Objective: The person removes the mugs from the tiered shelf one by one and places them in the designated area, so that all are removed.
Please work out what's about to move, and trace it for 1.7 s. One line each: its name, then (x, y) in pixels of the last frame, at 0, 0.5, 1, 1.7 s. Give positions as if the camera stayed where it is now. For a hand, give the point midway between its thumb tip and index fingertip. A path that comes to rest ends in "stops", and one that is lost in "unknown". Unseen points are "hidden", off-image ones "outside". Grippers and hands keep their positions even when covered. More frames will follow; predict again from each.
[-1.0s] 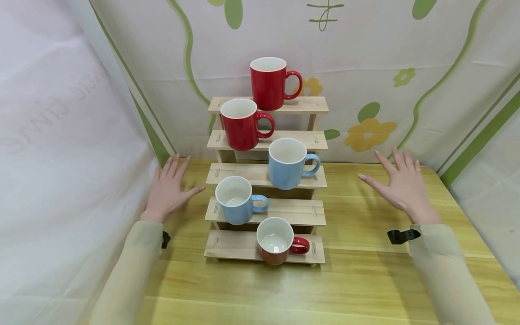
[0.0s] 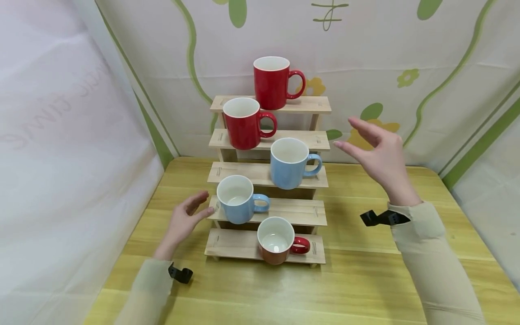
right hand: (345, 130) (320, 117) (316, 117) (316, 81)

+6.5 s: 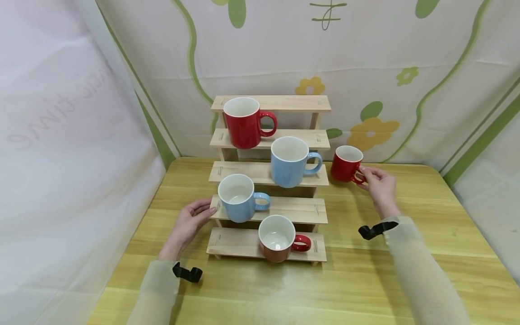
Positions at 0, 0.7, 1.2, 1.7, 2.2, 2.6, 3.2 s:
red mug with white interior: (346, 163) (341, 168) (340, 170) stops
right hand: (361, 168) (354, 171) (349, 177) (352, 175) (365, 142) (343, 128) (292, 116)

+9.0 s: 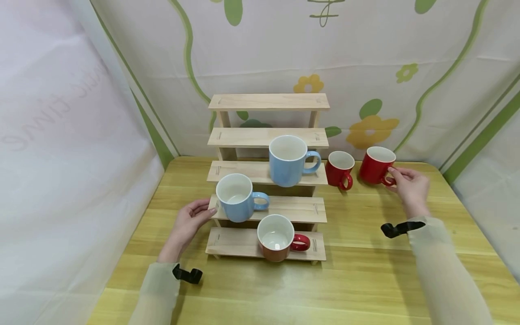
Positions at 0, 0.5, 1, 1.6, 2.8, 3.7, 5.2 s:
right hand: (393, 169) (390, 172) (388, 177) (391, 175) (342, 147) (308, 153) (309, 155)

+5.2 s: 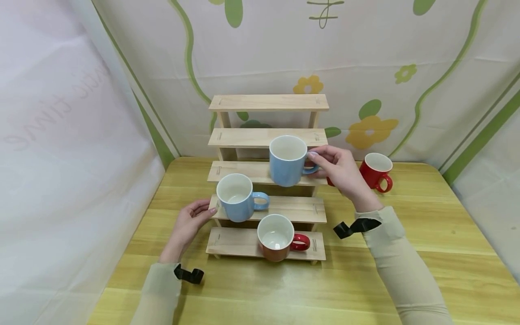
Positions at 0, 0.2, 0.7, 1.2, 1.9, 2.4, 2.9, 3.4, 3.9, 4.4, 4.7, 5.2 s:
light blue mug with white interior: (288, 161) (289, 160) (307, 162) (344, 160) (394, 162) (421, 173) (427, 169) (418, 164) (412, 170) stops
right hand: (308, 155) (310, 156) (331, 159) (372, 160) (425, 166) (452, 180) (454, 176) (437, 172) (429, 177) (428, 182) (427, 182) (436, 184)

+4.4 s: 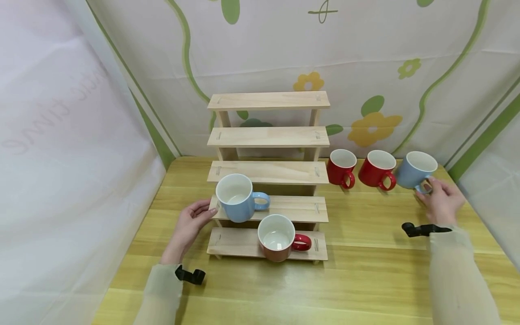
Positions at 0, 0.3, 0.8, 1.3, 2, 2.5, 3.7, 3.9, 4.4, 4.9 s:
right hand: (433, 179) (432, 179) (441, 182) (445, 160) (370, 159) (308, 181) (257, 197) (256, 198) (258, 199) (261, 200)

